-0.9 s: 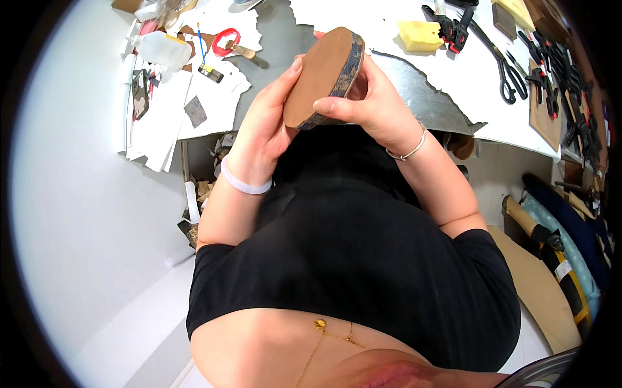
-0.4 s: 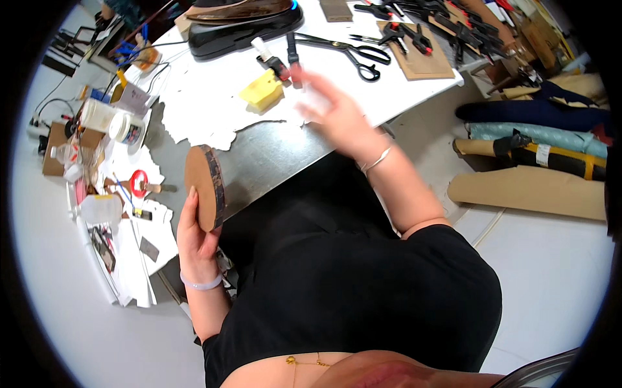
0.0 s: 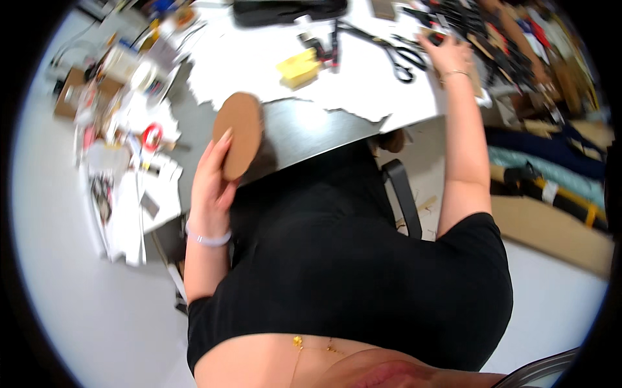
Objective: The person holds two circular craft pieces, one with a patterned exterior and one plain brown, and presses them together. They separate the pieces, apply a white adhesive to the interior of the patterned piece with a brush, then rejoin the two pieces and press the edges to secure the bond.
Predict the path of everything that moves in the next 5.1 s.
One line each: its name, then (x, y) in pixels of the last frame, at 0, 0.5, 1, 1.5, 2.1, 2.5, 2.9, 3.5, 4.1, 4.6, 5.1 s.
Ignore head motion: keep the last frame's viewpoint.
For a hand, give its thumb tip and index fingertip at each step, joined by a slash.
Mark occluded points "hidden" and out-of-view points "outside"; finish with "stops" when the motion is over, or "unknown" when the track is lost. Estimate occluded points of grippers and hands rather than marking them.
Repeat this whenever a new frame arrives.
round brown leather piece with patterned rim: (238, 134) (233, 136) (210, 133) (287, 163) (250, 161) (253, 169) (251, 167) (246, 167) (253, 161) stops
black spring clamp with red tips: (433, 37) (412, 22) (401, 24) stops
left hand: (223, 137)/(231, 127) (211, 141)/(227, 130) (194, 143)/(218, 120) (263, 148)/(288, 150) (244, 175)/(236, 155) (245, 179)/(240, 164) (246, 178)/(240, 162) (244, 175)/(236, 158) (239, 173)/(235, 157) (237, 174)/(233, 158) (239, 178)/(228, 158)
right hand: (419, 40)/(453, 34) (406, 35)/(420, 20) (461, 83)/(478, 87) (322, 151)/(288, 107) (278, 154)/(267, 139) (273, 164)/(261, 151) (265, 166)/(254, 151) (260, 163)/(249, 150) (264, 153)/(256, 140) (266, 151)/(259, 137) (274, 148)/(264, 132)

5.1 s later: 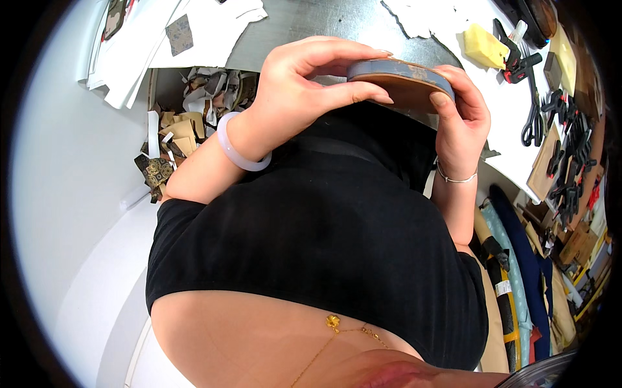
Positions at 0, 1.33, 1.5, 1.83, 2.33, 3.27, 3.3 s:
round brown leather piece with patterned rim: (400, 84) (408, 112) (407, 121) (407, 126) (411, 126) (419, 126) (420, 122)
left hand: (372, 93)/(380, 60) (381, 124)/(402, 87) (378, 130)/(398, 102) (384, 135)/(404, 107) (389, 140)/(410, 105) (372, 171)/(405, 114) (372, 171)/(408, 102)
right hand: (425, 96)/(434, 74) (429, 129)/(444, 105) (426, 140)/(444, 116) (424, 143)/(442, 118) (426, 142)/(444, 120) (435, 150)/(452, 144) (435, 149)/(452, 144)

